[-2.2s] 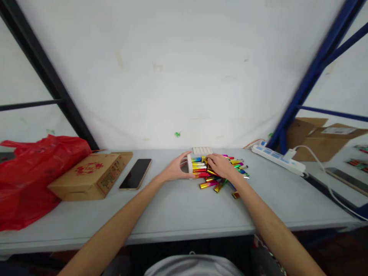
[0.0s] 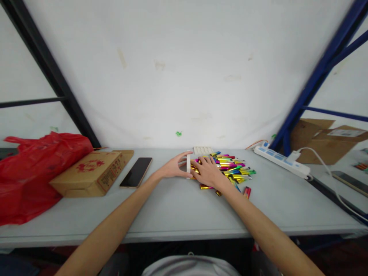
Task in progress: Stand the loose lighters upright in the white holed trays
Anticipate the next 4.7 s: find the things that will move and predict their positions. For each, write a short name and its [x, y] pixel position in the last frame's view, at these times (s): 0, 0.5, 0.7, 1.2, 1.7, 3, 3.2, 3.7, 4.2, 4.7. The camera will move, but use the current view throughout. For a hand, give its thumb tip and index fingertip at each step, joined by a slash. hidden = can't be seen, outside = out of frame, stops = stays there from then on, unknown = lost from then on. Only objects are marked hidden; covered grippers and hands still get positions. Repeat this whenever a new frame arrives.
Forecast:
white holed tray: [189, 165] [181, 162] [179, 158] [174, 157] [187, 150] stops
white holed tray: [203, 150] [203, 150] [203, 150] [203, 150] [203, 150] [194, 146] [180, 154] [173, 169] [179, 165] [180, 169]
blue and gold lighter: hidden hidden hidden hidden hidden hidden hidden hidden [216, 147] [206, 148]
left hand: [191, 178]/[194, 153] [183, 175]/[187, 152] [184, 169]/[181, 149] [173, 166]/[176, 153] [183, 154]/[182, 151] [187, 149]/[185, 149] [172, 158]/[168, 160] [163, 176]/[162, 171] [173, 173]/[174, 160] [174, 179]/[175, 163]
right hand: [191, 169]/[191, 161] [192, 172]/[193, 164] [192, 173]/[193, 164] [194, 167]/[197, 161] [196, 167]/[197, 160] [197, 165]/[197, 160] [197, 164]/[197, 161] [209, 151]/[208, 150] [214, 149]/[213, 147] [200, 149]/[203, 147]

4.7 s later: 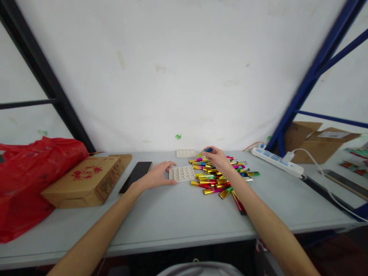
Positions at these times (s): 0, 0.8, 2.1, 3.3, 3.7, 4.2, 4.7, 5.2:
blue and gold lighter: [207, 151] [202, 158] [177, 161] [173, 164] stops
red and gold lighter: [239, 204] hidden hidden [236, 199] [243, 192] [201, 150] [189, 164] [187, 165]
right hand: [202, 152]/[204, 150] [196, 155]/[202, 164] [178, 161]/[182, 164] [234, 203]/[237, 201] [241, 192]/[242, 187] [197, 140]/[197, 143] [186, 152]/[189, 166] [186, 158]/[189, 167]

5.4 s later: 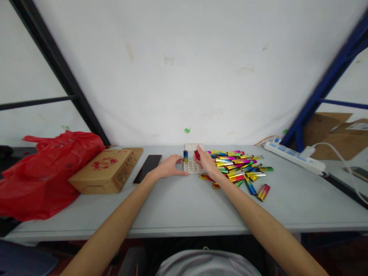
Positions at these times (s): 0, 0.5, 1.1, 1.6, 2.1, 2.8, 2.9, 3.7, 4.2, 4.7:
red and gold lighter: [197, 156] [190, 160] [187, 160] stops
magenta and gold lighter: hidden hidden hidden hidden [220, 171] [221, 162] [212, 156] [198, 157] [199, 159] [196, 159]
right hand: [197, 146]/[195, 159] [187, 157]/[189, 157] [187, 156]/[189, 158] [187, 159]/[190, 158] [216, 176]/[215, 176] [214, 160]/[209, 158] [209, 155]/[206, 155] [196, 147]/[200, 160] [197, 151]/[198, 164] unknown

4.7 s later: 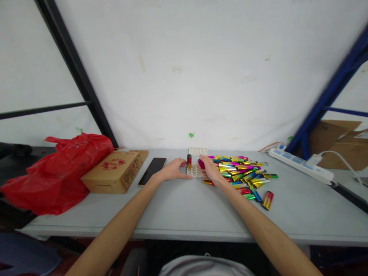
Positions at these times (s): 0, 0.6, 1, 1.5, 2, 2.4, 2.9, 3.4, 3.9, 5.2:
magenta and gold lighter: [199, 163] [195, 162] [191, 164] stops
green and gold lighter: hidden hidden hidden hidden hidden hidden hidden [253, 194] [225, 155] hidden

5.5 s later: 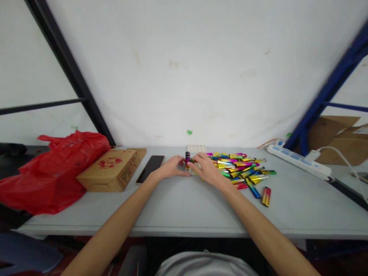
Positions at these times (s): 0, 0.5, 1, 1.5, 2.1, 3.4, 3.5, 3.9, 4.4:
red and gold lighter: [266, 196] [266, 196] [266, 196] [266, 196] [267, 195] [202, 160] [203, 162] stops
right hand: [188, 163]/[191, 166] [186, 162]/[193, 166] [186, 163]/[192, 163] [189, 161]/[195, 162] [266, 194]/[265, 186] [196, 157]/[201, 166] [196, 158]/[203, 168] [198, 161]/[205, 170] [197, 162]/[204, 170]

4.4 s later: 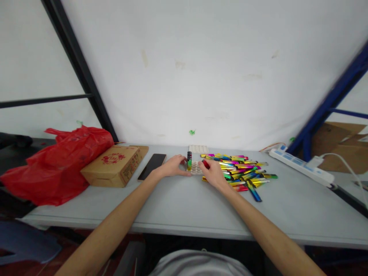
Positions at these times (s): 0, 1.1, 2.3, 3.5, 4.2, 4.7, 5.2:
white holed tray: [197, 169] [197, 170] [198, 167] [199, 173] [199, 175] stops
red and gold lighter: [206, 165] [194, 165] [188, 166] [188, 172] stops
green and gold lighter: [271, 176] [271, 176] [271, 176] [215, 151] [212, 160] [207, 157] [197, 163]
right hand: [198, 162]/[205, 171] [192, 165]/[195, 170] [272, 178]/[266, 171] [215, 142]/[211, 151] [204, 156]/[212, 168] [203, 157]/[203, 163] [195, 163]/[199, 167]

